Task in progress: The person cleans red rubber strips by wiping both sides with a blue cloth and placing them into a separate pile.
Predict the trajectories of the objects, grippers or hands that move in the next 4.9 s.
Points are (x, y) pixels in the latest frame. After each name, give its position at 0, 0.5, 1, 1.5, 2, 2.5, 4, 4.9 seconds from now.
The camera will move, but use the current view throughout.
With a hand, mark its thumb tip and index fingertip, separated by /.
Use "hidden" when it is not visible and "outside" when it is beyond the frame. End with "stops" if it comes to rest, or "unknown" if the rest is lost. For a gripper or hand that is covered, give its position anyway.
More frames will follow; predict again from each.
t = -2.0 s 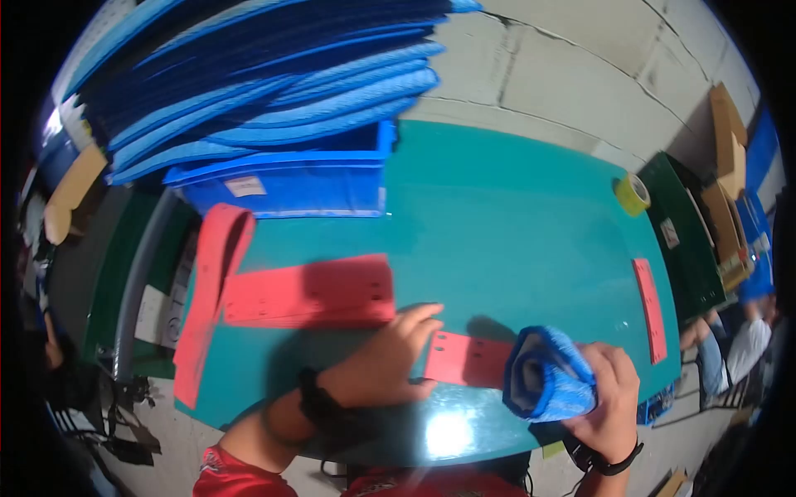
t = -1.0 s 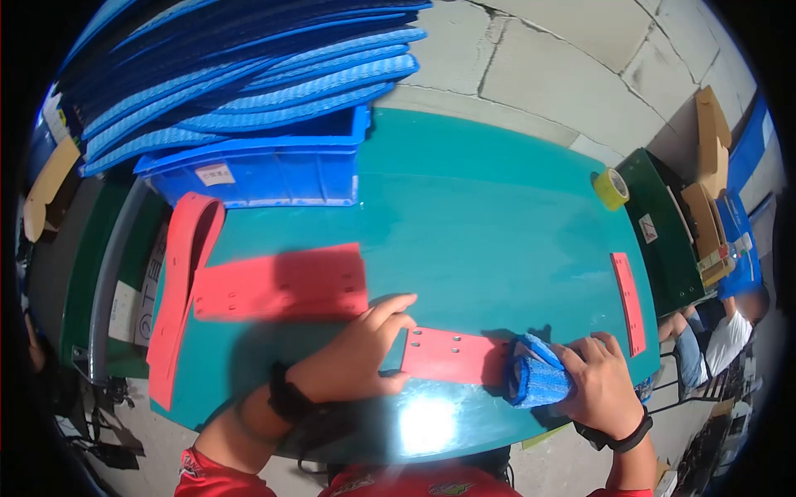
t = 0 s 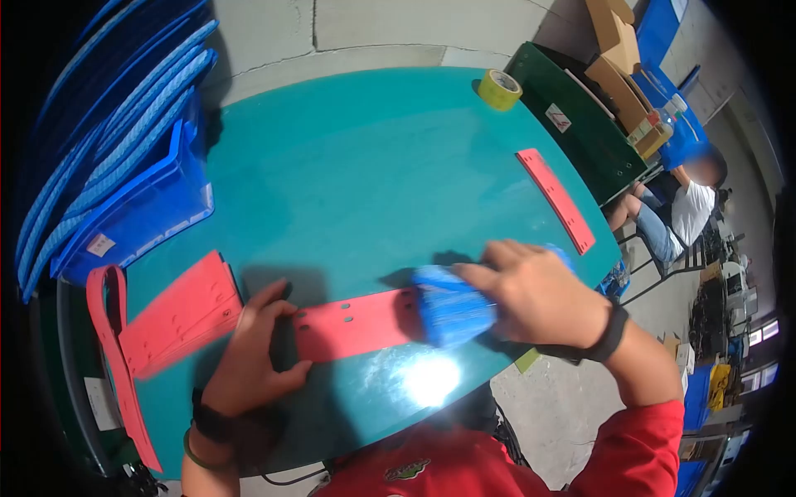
rolled blue cloth: (479, 302) (449, 312) (461, 305) (433, 306) (355, 321) (521, 307) (447, 308) (438, 311)
right hand: (495, 312)/(461, 270) (477, 326)/(439, 280) (483, 314)/(442, 274) (471, 331)/(427, 266) (373, 321)/(339, 291) (530, 328)/(512, 278) (475, 311)/(448, 275) (464, 337)/(424, 282)

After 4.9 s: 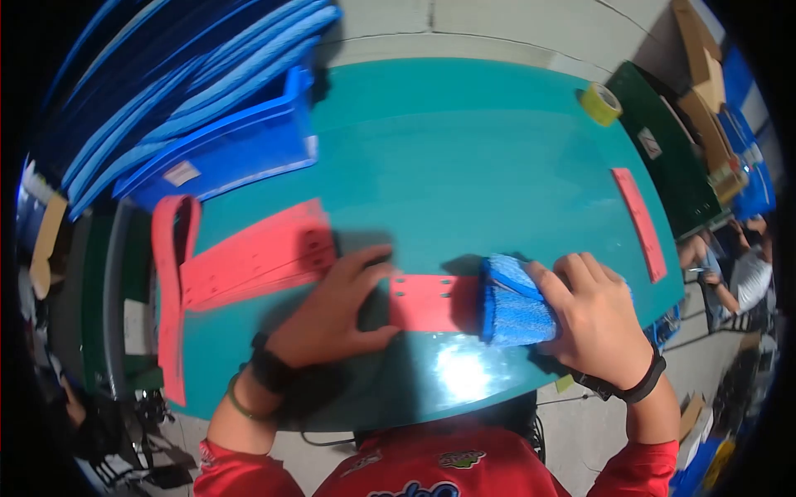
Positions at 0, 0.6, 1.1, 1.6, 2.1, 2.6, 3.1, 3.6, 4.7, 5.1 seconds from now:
rolled blue cloth: (535, 302) (531, 311) (622, 301) (596, 315) (583, 321) (649, 295) (700, 239) (679, 275) (494, 363) (420, 385)
red rubber strip: (465, 304) (465, 304) (465, 304) (504, 299) (504, 291) (592, 242) (671, 191) (652, 224) (665, 229) (665, 229)
red rubber strip: (257, 255) (257, 255) (257, 255) (257, 255) (257, 255) (257, 255) (269, 252) (268, 256) (400, 280) (400, 280)
left hand: (383, 331)/(389, 272) (390, 330)/(395, 276) (392, 328)/(402, 272) (399, 313)/(411, 263) (397, 302)/(411, 240) (348, 274)/(356, 228) (268, 292)/(245, 233) (257, 299)/(230, 241) (461, 135)/(456, 101) (478, 138)/(480, 110)
right hand: (549, 334)/(532, 271) (558, 347)/(541, 279) (626, 313)/(621, 271) (625, 316)/(594, 283) (603, 332)/(575, 291) (678, 298)/(647, 266) (726, 228)/(705, 215) (695, 262)/(681, 255) (505, 420)/(484, 315) (431, 453)/(397, 348)

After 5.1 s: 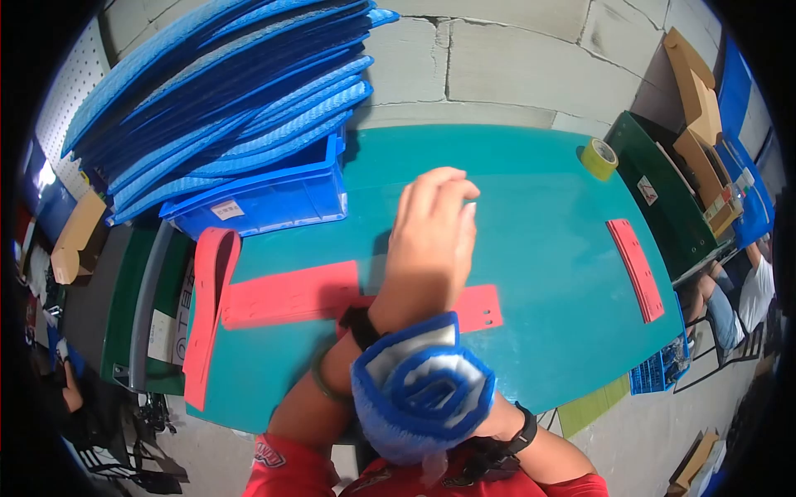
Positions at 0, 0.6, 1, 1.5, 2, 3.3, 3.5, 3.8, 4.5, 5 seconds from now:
rolled blue cloth: (420, 395) (540, 361) (615, 310) (622, 308) (650, 309) (540, 302) (481, 318) (455, 320) (458, 309) (469, 317)
red rubber strip: (465, 309) (465, 309) (465, 309) (410, 320) (443, 323) (425, 330) stops
left hand: (470, 208)/(470, 188) (397, 265)/(399, 261) (363, 308)/(357, 282) (357, 341)/(365, 291) (392, 356)/(396, 302) (411, 355)/(413, 306) (413, 355)/(413, 302) (413, 351)/(412, 297) (413, 350)/(407, 305) (411, 350)/(408, 306)
right hand: (425, 453)/(404, 366) (531, 413)/(531, 330) (623, 358)/(624, 292) (655, 333)/(638, 289) (678, 340)/(663, 289) (552, 339)/(559, 271) (504, 347)/(484, 283) (473, 342)/(442, 295) (483, 338)/(446, 290) (495, 345)/(460, 296)

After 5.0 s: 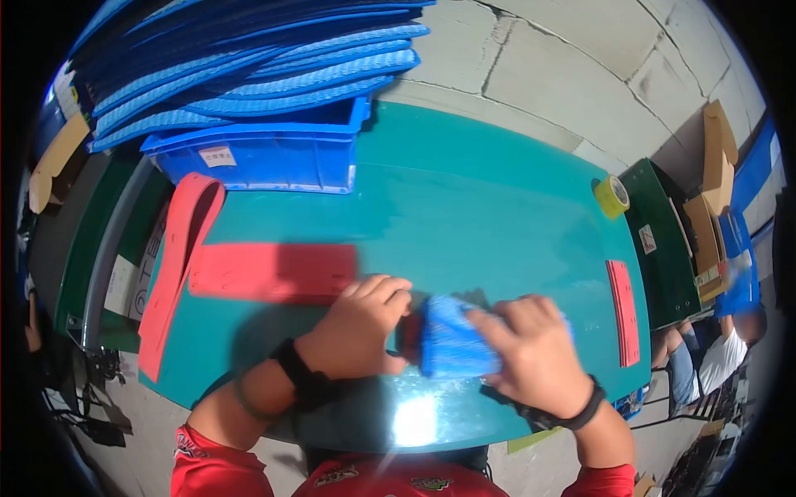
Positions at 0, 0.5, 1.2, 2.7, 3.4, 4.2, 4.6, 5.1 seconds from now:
rolled blue cloth: (475, 338) (515, 344) (575, 352) (598, 366) (571, 360) (594, 371) (626, 352) (451, 366)
red rubber strip: (413, 335) (413, 335) (413, 335) (413, 335) (489, 346) (477, 374) (466, 371) (467, 367)
left hand: (401, 358)/(407, 311) (401, 361)/(406, 314) (399, 360)/(403, 313) (401, 360)/(407, 310) (421, 341)/(432, 324) (386, 393)/(398, 362) (392, 402)/(403, 349) (393, 384)/(396, 332)
right hand: (493, 370)/(473, 316) (533, 371)/(522, 319) (575, 371)/(577, 331) (623, 355)/(603, 337) (599, 354)/(567, 335) (609, 392)/(597, 348) (626, 391)/(634, 335) (470, 391)/(449, 346)

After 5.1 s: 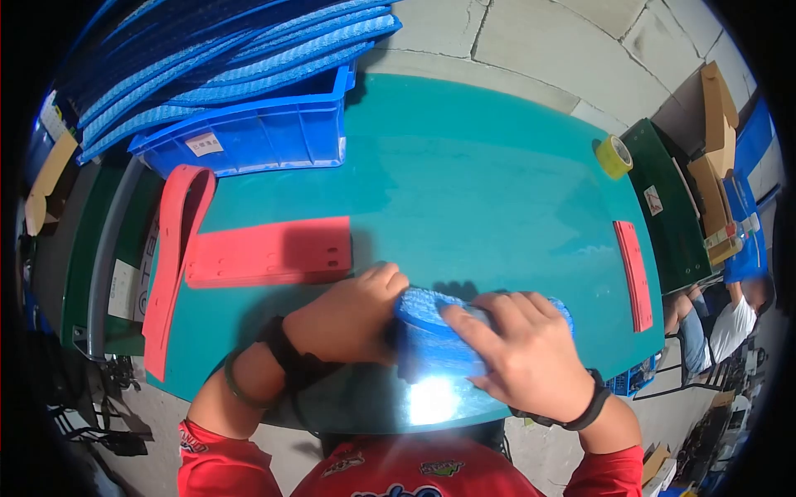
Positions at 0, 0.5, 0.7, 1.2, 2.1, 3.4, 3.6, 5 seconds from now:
rolled blue cloth: (458, 335) (547, 339) (500, 326) (582, 344) (563, 339) (600, 342) (567, 341) (584, 338)
right hand: (480, 362)/(454, 313) (556, 356)/(539, 308) (523, 363)/(502, 298) (585, 366)/(583, 315) (569, 368)/(566, 312) (599, 359)/(603, 313) (579, 366)/(579, 312) (589, 364)/(592, 311)

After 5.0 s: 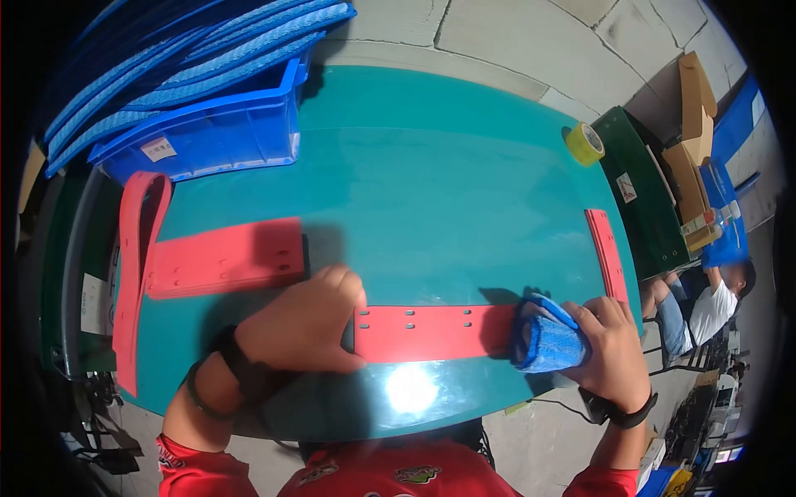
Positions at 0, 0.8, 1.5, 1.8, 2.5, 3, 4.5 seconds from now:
rolled blue cloth: (557, 334) (478, 345) (570, 348) (557, 341) (547, 372) (683, 294) (646, 316)
red rubber strip: (444, 332) (444, 332) (451, 330) (454, 324) (447, 322) (643, 246) (611, 261)
red rubber strip: (224, 257) (224, 257) (224, 257) (224, 257) (224, 257) (202, 265) (250, 251)
left hand: (355, 360)/(356, 305) (354, 360)/(355, 304) (371, 362)/(375, 308) (377, 357)/(389, 295) (371, 337)/(379, 272) (318, 274)/(319, 226) (253, 295)/(233, 227)
right hand: (563, 360)/(565, 306) (492, 376)/(469, 314) (594, 356)/(572, 319) (583, 343)/(553, 313) (562, 397)/(544, 337) (707, 310)/(690, 281) (661, 309)/(649, 301)

